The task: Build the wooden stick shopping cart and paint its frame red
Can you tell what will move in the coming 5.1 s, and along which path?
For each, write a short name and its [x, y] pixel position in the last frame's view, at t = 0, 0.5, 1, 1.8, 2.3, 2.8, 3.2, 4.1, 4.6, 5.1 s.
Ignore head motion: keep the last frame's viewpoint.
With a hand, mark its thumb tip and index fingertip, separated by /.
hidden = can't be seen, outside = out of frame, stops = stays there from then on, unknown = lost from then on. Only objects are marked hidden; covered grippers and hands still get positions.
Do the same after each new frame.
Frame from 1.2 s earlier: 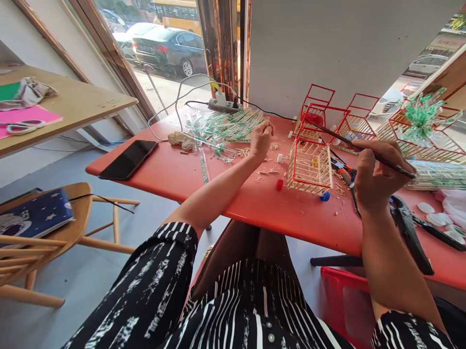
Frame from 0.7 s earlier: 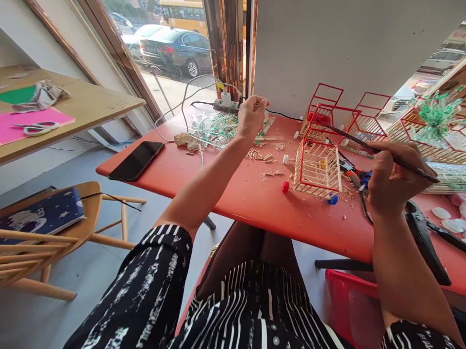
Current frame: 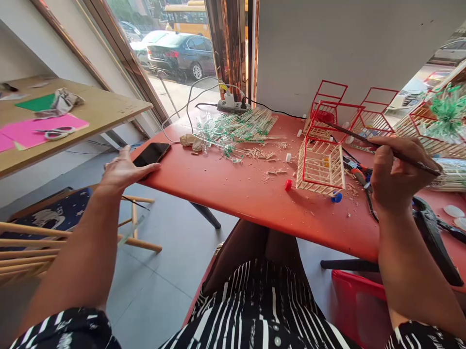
black smartphone: [149, 157] [158, 157] [190, 139] [190, 144] [201, 143] stops
long dark paintbrush: [379, 148] [380, 148] [374, 146] [372, 146] [382, 150] [363, 154] [363, 153] [367, 153] [371, 155] [374, 147]
left hand: [158, 163]/[127, 146] [167, 166]/[135, 142] [196, 150]/[173, 128] [216, 131]/[212, 115] [279, 139]/[286, 134] [275, 149]/[281, 148] [277, 150]/[284, 150] [286, 152]/[293, 150] stops
right hand: [380, 149]/[367, 141] [379, 149]/[365, 142] [379, 149]/[364, 141] [377, 149]/[362, 143] [385, 150]/[365, 148] [367, 154]/[349, 152] [367, 151]/[350, 151] [372, 151]/[353, 151] [378, 152]/[358, 150] [384, 149]/[363, 145]

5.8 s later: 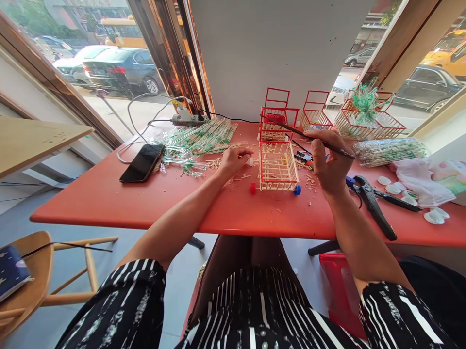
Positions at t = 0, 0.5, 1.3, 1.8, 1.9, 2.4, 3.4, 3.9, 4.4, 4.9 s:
long dark paintbrush: [308, 137] [305, 135] [307, 135] [311, 135] [312, 136] [324, 133] [357, 132] stops
right hand: [315, 141]/[304, 135] [308, 143]/[299, 135] [312, 140]/[303, 134] [316, 139]/[304, 135] [317, 140]/[305, 135] [330, 134]/[315, 132] [365, 126]/[342, 131] stops

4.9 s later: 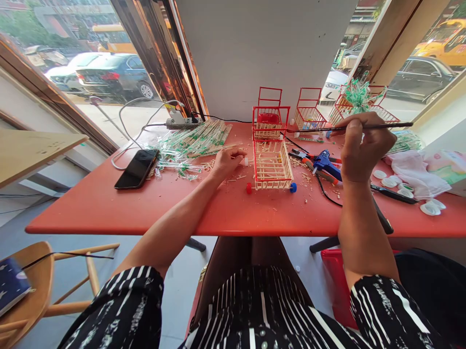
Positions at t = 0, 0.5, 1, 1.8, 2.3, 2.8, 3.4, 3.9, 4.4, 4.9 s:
long dark paintbrush: [348, 128] [353, 130] [335, 134] [337, 134] [336, 134] [336, 133] [335, 133] [338, 136] stops
right hand: [354, 123]/[334, 130] [355, 126]/[336, 129] [332, 131]/[320, 138] [333, 131]/[322, 137] [333, 130]/[323, 136] [335, 130]/[323, 136] [333, 130]/[322, 137] [334, 134]/[325, 140] stops

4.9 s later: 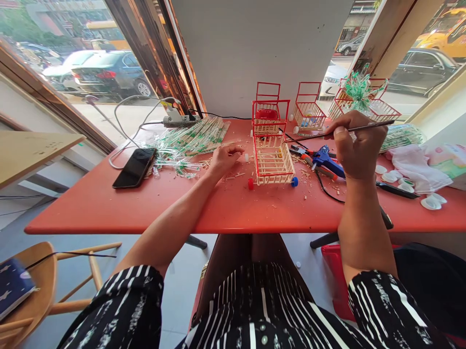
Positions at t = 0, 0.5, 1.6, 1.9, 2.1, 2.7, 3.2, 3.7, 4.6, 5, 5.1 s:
long dark paintbrush: [339, 132] [337, 132] [340, 124] [343, 124] [337, 125] [334, 129] [346, 127] [351, 122] [346, 126] [354, 122] [356, 118]
right hand: [336, 131]/[323, 137] [336, 130]/[323, 135] [340, 113]/[326, 127] [343, 112]/[327, 127] [334, 115]/[322, 130] [332, 118]/[319, 134] [351, 115]/[331, 128] [359, 110]/[340, 124] [350, 104]/[332, 128] [364, 103]/[343, 122] [365, 103]/[347, 118]

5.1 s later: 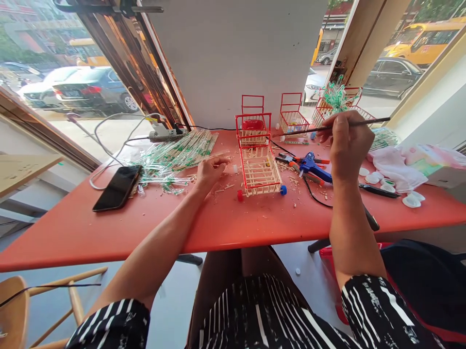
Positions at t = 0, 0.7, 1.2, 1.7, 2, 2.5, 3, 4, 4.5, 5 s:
long dark paintbrush: [332, 128] [332, 120] [323, 122] [321, 129] [322, 132] [307, 128] [303, 132] [319, 131] [321, 129] [325, 129]
left hand: [223, 165]/[230, 162] [204, 153]/[213, 150] [223, 158]/[226, 162] [219, 146]/[227, 144] [203, 101]/[211, 94] [226, 167]/[234, 160] [230, 165]/[237, 159] [237, 172]/[243, 172] stops
right hand: [338, 115]/[324, 128] [348, 104]/[331, 120] [339, 106]/[324, 121] [324, 116]/[325, 126] [327, 111]/[325, 130] [313, 108]/[315, 124] [315, 98]/[307, 130] [325, 112]/[312, 134] [330, 112]/[312, 135] [329, 110]/[315, 137]

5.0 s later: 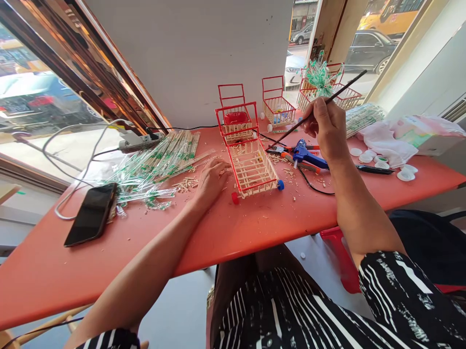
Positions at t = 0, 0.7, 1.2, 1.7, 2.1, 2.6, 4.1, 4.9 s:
long dark paintbrush: [317, 111] [313, 112] [314, 111] [312, 113] [311, 114] [312, 115] [309, 114] [315, 118]
right hand: [321, 88]/[307, 121] [309, 94]/[302, 121] [315, 96]/[301, 119] [307, 103]/[293, 122] [306, 105]/[292, 123] [304, 109]/[288, 124] [306, 105]/[291, 121] [307, 109]/[292, 130]

